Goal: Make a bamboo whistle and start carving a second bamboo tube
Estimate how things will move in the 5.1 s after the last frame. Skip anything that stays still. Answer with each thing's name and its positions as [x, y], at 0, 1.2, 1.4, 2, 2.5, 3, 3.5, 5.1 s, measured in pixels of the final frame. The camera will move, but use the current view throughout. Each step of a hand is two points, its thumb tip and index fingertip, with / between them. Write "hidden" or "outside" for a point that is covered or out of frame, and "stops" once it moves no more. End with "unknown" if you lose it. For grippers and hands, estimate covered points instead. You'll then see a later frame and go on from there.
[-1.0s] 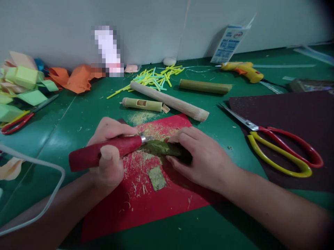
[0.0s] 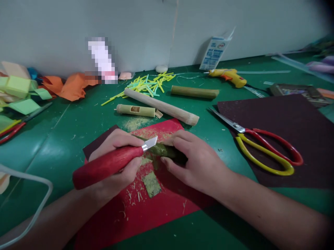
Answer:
red-handled carving knife: hidden [127, 187] [134, 192] [131, 195] [107, 164] [127, 161] [126, 161] [125, 161]
dark green bamboo tube: [160, 149] [159, 142] [158, 140] [157, 139] [159, 157] [158, 168] [159, 169] [155, 170]
right hand: [166, 157]/[165, 150] [168, 156]/[166, 144] [168, 157]/[163, 144] [168, 156]/[161, 143] [171, 164]/[162, 154] [165, 174]/[163, 161] [165, 175]/[164, 162] [164, 174]/[166, 162]

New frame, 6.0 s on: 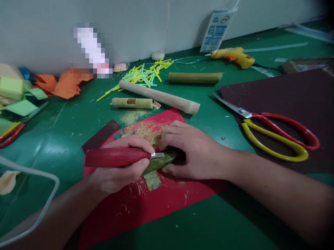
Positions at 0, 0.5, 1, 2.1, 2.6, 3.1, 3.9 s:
red-handled carving knife: [123, 157] [123, 156] [122, 162] [106, 166] stops
left hand: [146, 157]/[151, 154] [151, 157]/[154, 156] [155, 158]/[158, 158] [139, 154]/[137, 162] [140, 155]/[142, 158] stops
right hand: [164, 166]/[163, 155] [164, 167]/[163, 156] [162, 167]/[164, 156] [161, 167]/[161, 154] [168, 160]/[165, 147] [170, 160]/[170, 150] [171, 158]/[162, 149]

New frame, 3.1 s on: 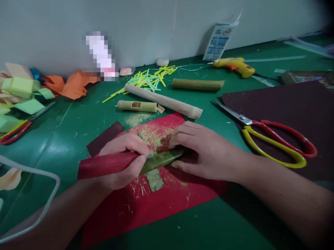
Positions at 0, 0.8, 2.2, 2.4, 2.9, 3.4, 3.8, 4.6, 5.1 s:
red-handled carving knife: [114, 163] [115, 163] [114, 163] [113, 164] [113, 165] [116, 165] [117, 165] [118, 163] [118, 180]
left hand: [145, 156]/[149, 157] [145, 156]/[150, 157] [145, 156]/[149, 156] [144, 157]/[147, 158] [144, 156]/[150, 157] [147, 153]/[152, 154] [148, 153]/[152, 154] [148, 152]/[151, 152] [151, 161]/[154, 157]
right hand: [174, 162]/[174, 152] [174, 161]/[166, 152] [172, 160]/[165, 153] [172, 161]/[165, 153] [172, 161]/[165, 152] [168, 157]/[161, 147] [168, 157]/[161, 147] [169, 158]/[161, 148] [168, 156]/[160, 150]

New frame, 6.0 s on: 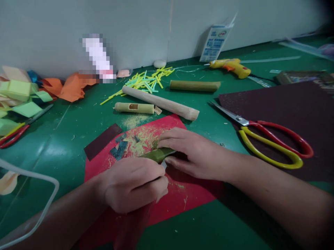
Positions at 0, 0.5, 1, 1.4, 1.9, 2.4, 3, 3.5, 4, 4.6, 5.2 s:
red-handled carving knife: [141, 207] [142, 209] [146, 210] [148, 214] [145, 219] [119, 178] [115, 170] [121, 159] [119, 156] [121, 155] [118, 152]
dark green bamboo tube: [154, 156] [154, 156] [155, 156] [156, 161] [158, 164] [158, 162] [158, 165] [157, 163] [155, 159] [156, 161] [154, 157]
left hand: [163, 181]/[163, 187] [163, 189]/[167, 189] [164, 194]/[171, 190] [164, 203]/[171, 200] [164, 204]/[167, 203] [151, 166]/[155, 162] [147, 164]/[150, 161] [150, 161]/[150, 154] [147, 155]/[148, 150] [149, 155]/[147, 151] [145, 151]/[145, 147]
right hand: [167, 157]/[157, 153] [167, 158]/[158, 152] [170, 158]/[159, 154] [173, 160]/[162, 156] [172, 166]/[165, 159] [169, 164]/[164, 156] [169, 169]/[165, 159] [168, 164]/[167, 155] [169, 160]/[165, 150] [173, 161]/[166, 153] [170, 158]/[162, 148]

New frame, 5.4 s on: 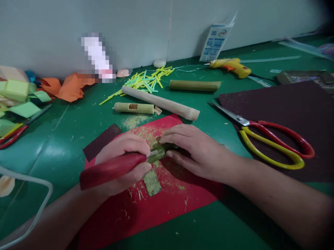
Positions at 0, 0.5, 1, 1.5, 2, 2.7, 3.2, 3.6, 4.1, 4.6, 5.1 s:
red-handled carving knife: [118, 167] [120, 164] [134, 191] [143, 198] [144, 197] [110, 170] [111, 167] [112, 164] [112, 162] [115, 157] [121, 146]
dark green bamboo tube: [155, 155] [156, 154] [154, 147] [153, 146] [152, 146] [157, 147] [157, 150] [157, 151] [159, 153] [159, 152] [159, 155]
left hand: [150, 162]/[151, 154] [150, 160]/[151, 152] [150, 174]/[163, 165] [157, 173]/[167, 170] [158, 171]/[164, 169] [144, 157]/[144, 144] unknown
right hand: [169, 152]/[161, 147] [171, 155]/[161, 147] [169, 149]/[159, 139] [167, 143]/[159, 139] [167, 145]/[159, 140] [174, 149]/[169, 142] [175, 154]/[167, 147] [174, 153]/[163, 145] [170, 159]/[166, 153] [166, 159]/[164, 151] [166, 165]/[168, 157]

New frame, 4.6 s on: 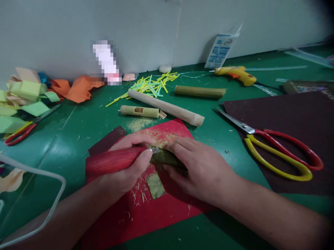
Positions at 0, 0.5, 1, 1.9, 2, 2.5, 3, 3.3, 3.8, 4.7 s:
red-handled carving knife: [121, 159] [127, 148] [135, 142] [138, 143] [140, 140] [149, 138] [146, 142] [144, 140] [145, 137] [136, 129]
dark green bamboo tube: [162, 156] [163, 159] [164, 159] [165, 161] [165, 160] [167, 160] [168, 159] [168, 159] [167, 158] [164, 157]
left hand: [147, 149]/[150, 144] [151, 143]/[151, 150] [158, 141]/[156, 149] [164, 140]/[160, 154] [166, 136]/[160, 151] [172, 140]/[166, 151] [169, 139]/[167, 149] [168, 138]/[164, 148] [168, 134]/[162, 147] [163, 130]/[161, 142]
right hand: [170, 163]/[167, 155] [169, 169]/[171, 162] [166, 169]/[170, 160] [165, 168]/[169, 161] [166, 167]/[170, 160] [166, 164]/[169, 158] [167, 167]/[170, 158] [166, 165]/[170, 158] [166, 165]/[169, 158] [165, 164]/[171, 160]

